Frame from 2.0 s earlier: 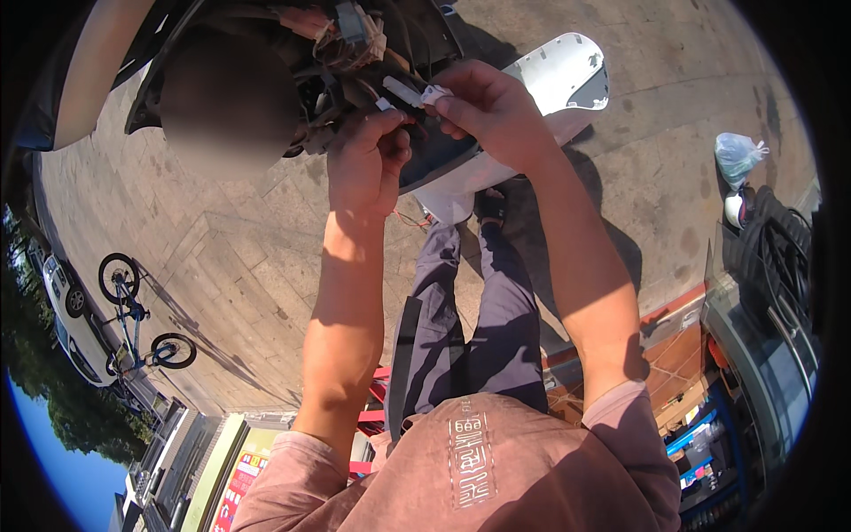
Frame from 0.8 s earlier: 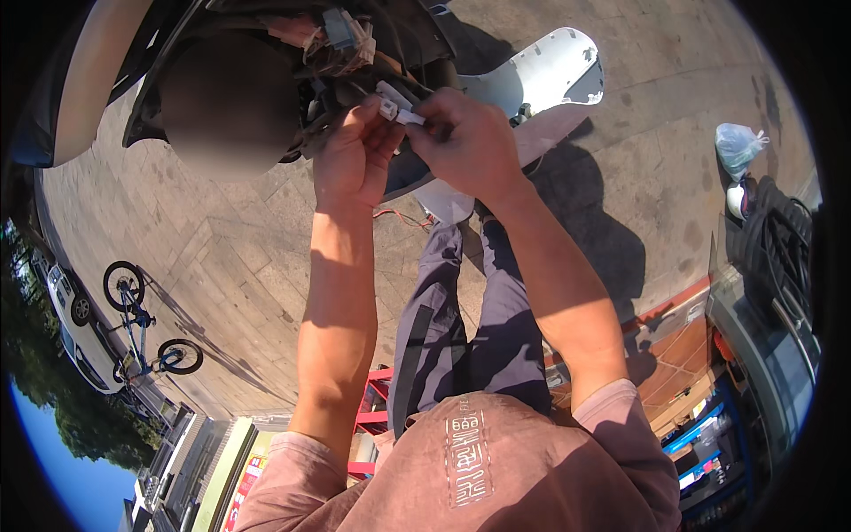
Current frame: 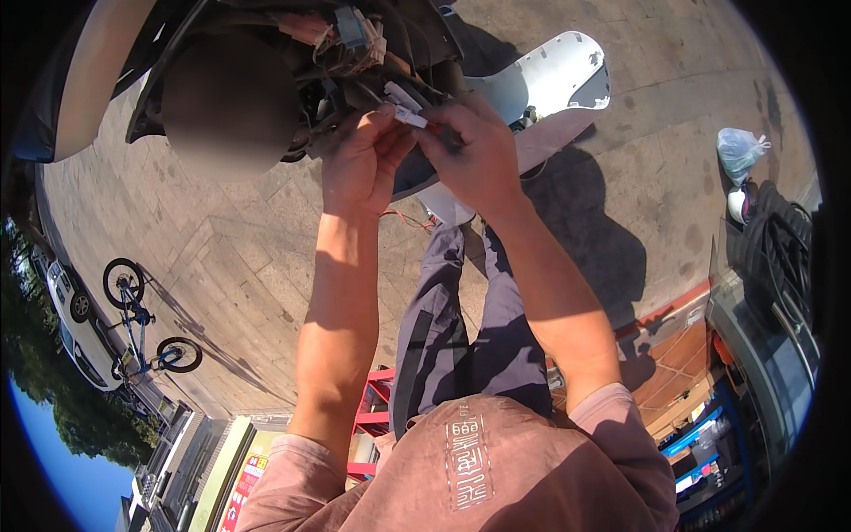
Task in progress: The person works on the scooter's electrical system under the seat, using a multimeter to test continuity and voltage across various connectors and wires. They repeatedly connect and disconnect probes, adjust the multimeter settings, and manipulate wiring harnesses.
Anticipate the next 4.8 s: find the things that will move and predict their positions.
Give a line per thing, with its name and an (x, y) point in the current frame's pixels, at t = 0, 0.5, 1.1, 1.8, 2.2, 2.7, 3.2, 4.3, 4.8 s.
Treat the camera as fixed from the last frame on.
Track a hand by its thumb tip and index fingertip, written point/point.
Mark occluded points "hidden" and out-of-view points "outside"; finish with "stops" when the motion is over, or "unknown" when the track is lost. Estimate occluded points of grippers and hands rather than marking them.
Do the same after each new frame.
white wire connector on dark cable: (403, 114) (400, 118) (389, 128) (393, 111) hidden hidden hidden (397, 120) (395, 113)
white connector with red and orange wires: (418, 121) (414, 126) (461, 107) (452, 93) stops
red and black multimeter probes: hidden hidden hidden hidden (370, 185) (376, 192) (369, 274) (455, 164) (452, 164)
left hand: (379, 112)/(383, 105) (379, 107)/(389, 101) (373, 110)/(385, 112) (351, 154)/(373, 144) (392, 279)/(399, 277) (381, 283)/(387, 279) (359, 267)/(367, 259) (384, 106)/(387, 109) (371, 97)/(392, 100)
right hand: (422, 136)/(430, 122) (419, 138)/(429, 129) (455, 112)/(456, 111) (472, 237)/(465, 220) (413, 213)/(416, 208) (377, 186)/(384, 182) (391, 279)/(387, 249) (454, 181)/(453, 159) (454, 184)/(454, 160)

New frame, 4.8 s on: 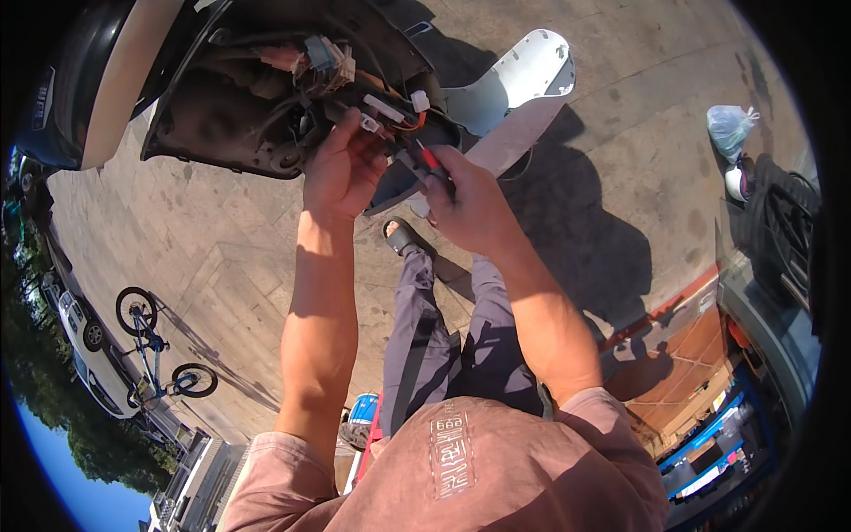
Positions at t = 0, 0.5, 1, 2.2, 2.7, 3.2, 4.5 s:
white wire connector on dark cable: (370, 124) (370, 130) (368, 130) (360, 136) (352, 138) (346, 145) (338, 151)
red and black multimeter probes: (425, 164) (421, 157) (414, 155) (411, 161) (406, 159) (391, 154) (354, 162)
left hand: (349, 113)/(369, 113) (352, 121)/(374, 118) (348, 123)/(370, 115) (340, 125)/(364, 121) (332, 139)/(365, 124) (332, 145)/(361, 132) (326, 149)/(349, 143)
right hand: (430, 183)/(429, 161) (427, 170)/(423, 150) (417, 170)/(414, 139) (413, 171)/(415, 157) (408, 171)/(407, 157) (401, 146)/(400, 132) (358, 161)/(366, 147)

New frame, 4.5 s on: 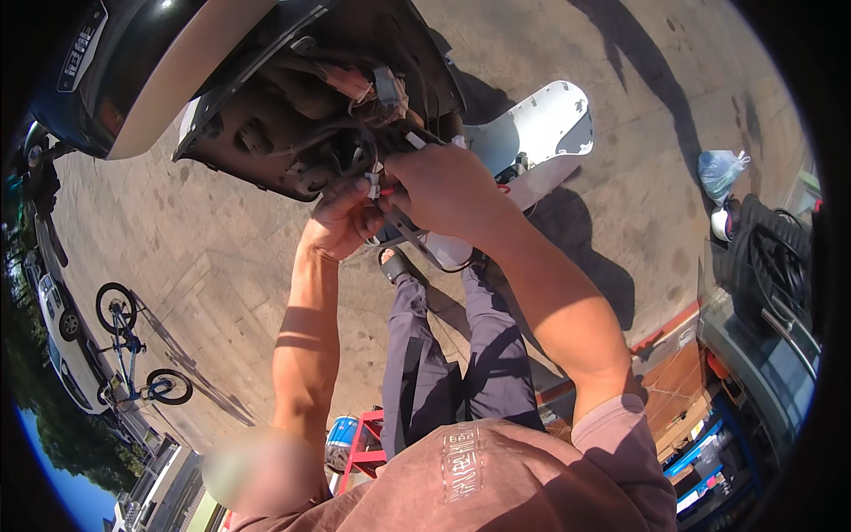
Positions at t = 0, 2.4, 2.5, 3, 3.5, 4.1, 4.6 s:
white wire connector on dark cable: (374, 184) hidden hidden (403, 164) stops
red and black multimeter probes: (390, 197) (468, 227) (473, 223) (467, 205) (450, 219) (422, 242) (366, 278)
left hand: (361, 179)/(381, 175) (259, 87)/(275, 74) (265, 82)/(274, 79) (212, 136)/(230, 116) (218, 108)/(228, 91) (240, 211)/(249, 207) (371, 283)/(373, 271)
right hand: (396, 196)/(404, 183) (446, 231)/(451, 229) (449, 225)/(455, 224) (449, 218)/(456, 217) (440, 234)/(450, 235) (405, 251)/(407, 252) (372, 298)/(372, 278)

